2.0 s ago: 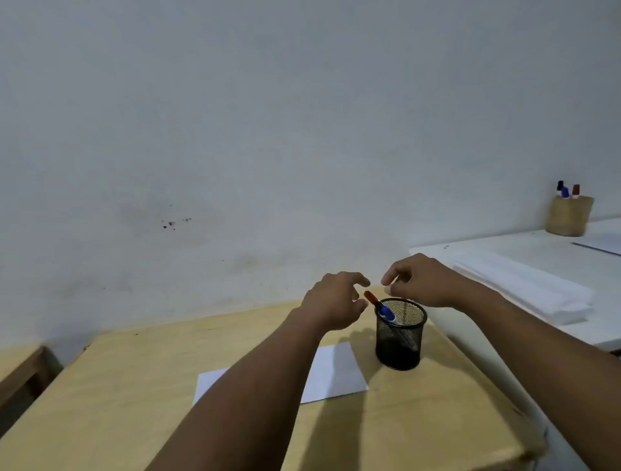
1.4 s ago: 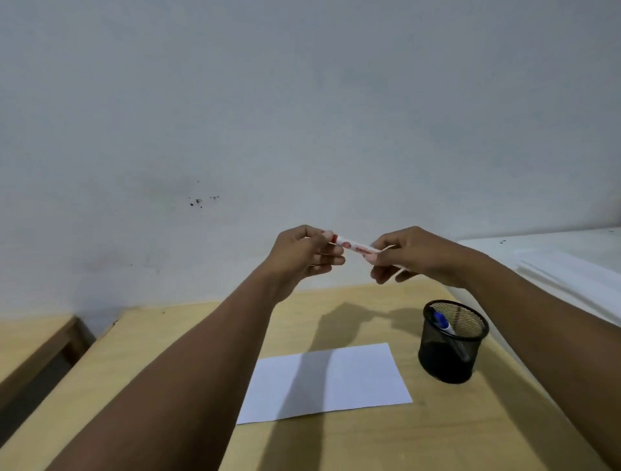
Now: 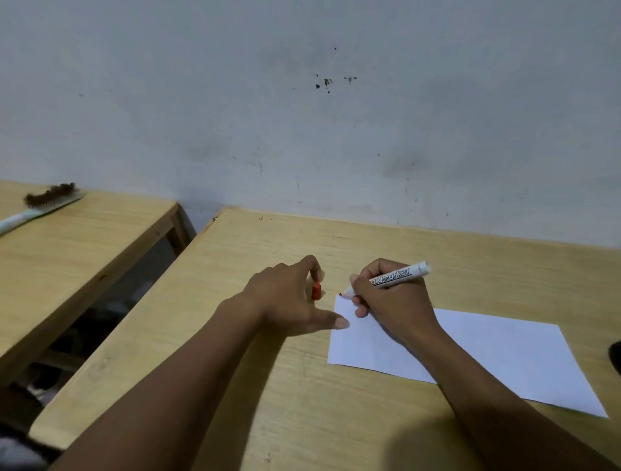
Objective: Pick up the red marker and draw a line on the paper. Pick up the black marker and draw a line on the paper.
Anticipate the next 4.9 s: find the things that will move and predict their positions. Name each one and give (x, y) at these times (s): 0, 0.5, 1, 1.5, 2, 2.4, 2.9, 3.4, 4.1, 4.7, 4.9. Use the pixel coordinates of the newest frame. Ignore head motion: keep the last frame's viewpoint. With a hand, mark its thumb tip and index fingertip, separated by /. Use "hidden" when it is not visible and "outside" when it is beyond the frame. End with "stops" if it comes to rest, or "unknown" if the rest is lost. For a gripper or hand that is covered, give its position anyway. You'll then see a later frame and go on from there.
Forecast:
red marker: (386, 279) (383, 284) (461, 206) outside outside outside outside stops
black marker: hidden hidden hidden hidden hidden hidden hidden outside (436, 216) (436, 226) (408, 251)
red marker cap: (317, 290) (316, 290) (407, 256) (542, 206) (618, 219) outside outside stops
black marker cap: hidden hidden hidden hidden hidden hidden hidden outside (380, 219) (292, 263) (299, 271)
left hand: (348, 321)/(321, 282) (348, 323)/(322, 282) (359, 236)/(357, 236) (538, 208)/(539, 211) outside/(608, 223) outside outside outside (381, 208)/(380, 229) (293, 251)/(293, 268) (316, 289)/(316, 287)
right hand: (353, 277)/(361, 287) (346, 288)/(357, 295) (457, 202)/(430, 204) outside outside outside outside outside (430, 204)/(440, 215) (429, 220)/(423, 218) (393, 247)/(375, 249)

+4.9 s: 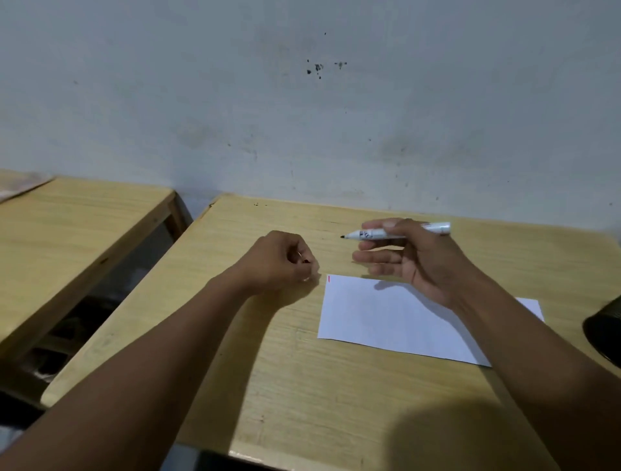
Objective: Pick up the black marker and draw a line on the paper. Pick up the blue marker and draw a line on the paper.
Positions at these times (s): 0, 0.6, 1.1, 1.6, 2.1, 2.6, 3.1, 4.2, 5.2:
black marker: (396, 232) (376, 262) (391, 251) outside outside outside outside stops
blue marker: outside outside outside outside outside outside hidden outside (387, 226)
black marker cap: (292, 253) (310, 273) (312, 268) (532, 181) outside outside outside stops
blue marker cap: outside outside outside outside outside outside hidden outside (303, 271)
left hand: (309, 270)/(309, 268) (338, 304)/(324, 269) (323, 280)/(320, 274) (468, 188)/(467, 194) outside outside outside outside (306, 257)/(289, 266)
right hand: (381, 229)/(365, 231) (338, 263)/(351, 272) (351, 243)/(362, 255) (584, 155)/(571, 164) outside outside outside outside (363, 229)/(357, 229)

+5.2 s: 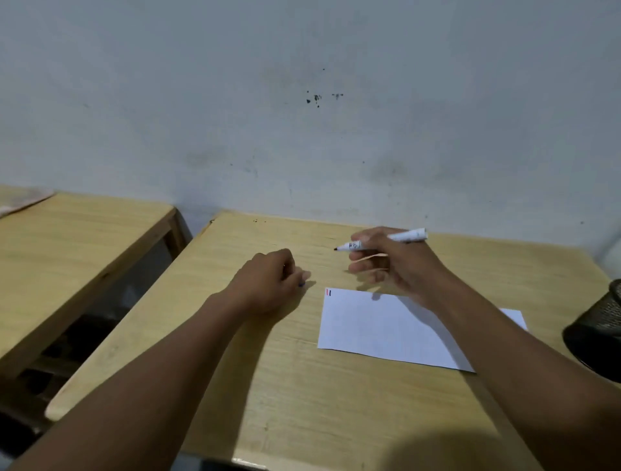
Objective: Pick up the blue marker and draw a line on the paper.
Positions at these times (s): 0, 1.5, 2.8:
blue marker: (381, 241) (544, 172) outside
blue marker cap: (302, 284) (411, 207) (585, 203)
left hand: (305, 271)/(289, 279) (406, 209)/(408, 208) (571, 204)/(573, 206)
right hand: (360, 243)/(354, 244) (515, 171)/(508, 183) outside

